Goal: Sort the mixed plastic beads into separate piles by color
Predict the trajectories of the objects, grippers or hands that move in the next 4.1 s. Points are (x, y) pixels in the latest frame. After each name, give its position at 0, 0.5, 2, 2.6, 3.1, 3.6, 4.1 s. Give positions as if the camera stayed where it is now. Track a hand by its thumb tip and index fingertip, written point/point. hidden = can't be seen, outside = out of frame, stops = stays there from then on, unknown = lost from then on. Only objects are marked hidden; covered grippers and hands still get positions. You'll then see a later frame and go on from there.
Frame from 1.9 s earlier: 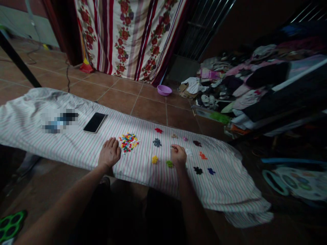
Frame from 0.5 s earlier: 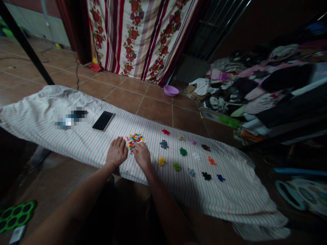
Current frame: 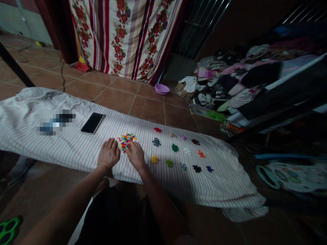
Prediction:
small green plastic bead: (127, 146) (136, 144) (177, 150) (175, 148) hidden hidden hidden
right hand: (127, 147)/(125, 147) (137, 147)/(135, 147) (178, 153)/(176, 149) (177, 150)/(174, 147) (154, 147)/(150, 147) (139, 149)/(135, 145) (136, 147)/(133, 143)

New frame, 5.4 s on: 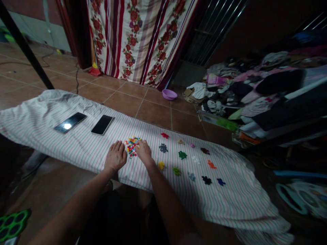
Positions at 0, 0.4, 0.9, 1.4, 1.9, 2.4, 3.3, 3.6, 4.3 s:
small red plastic bead: hidden (136, 143) (139, 145) (163, 138) (168, 138) (168, 138) (167, 138) hidden hidden
right hand: (137, 146)/(136, 145) (136, 146)/(135, 146) (140, 146)/(139, 146) (163, 140)/(162, 140) (170, 140)/(169, 140) (170, 140)/(167, 138) (169, 140)/(166, 138) (165, 139)/(161, 137) (141, 143)/(138, 143)

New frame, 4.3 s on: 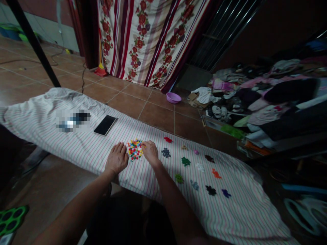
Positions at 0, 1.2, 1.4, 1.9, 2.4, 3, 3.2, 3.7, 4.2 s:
small red plastic bead: hidden (142, 144) (144, 143) (161, 141) (165, 139) (165, 140) hidden hidden hidden
right hand: (143, 146)/(140, 146) (143, 146)/(141, 145) (146, 145)/(142, 144) (162, 143)/(159, 141) (166, 141)/(164, 140) (167, 142)/(162, 141) (166, 143)/(162, 142) (165, 142)/(161, 140) (147, 146)/(143, 146)

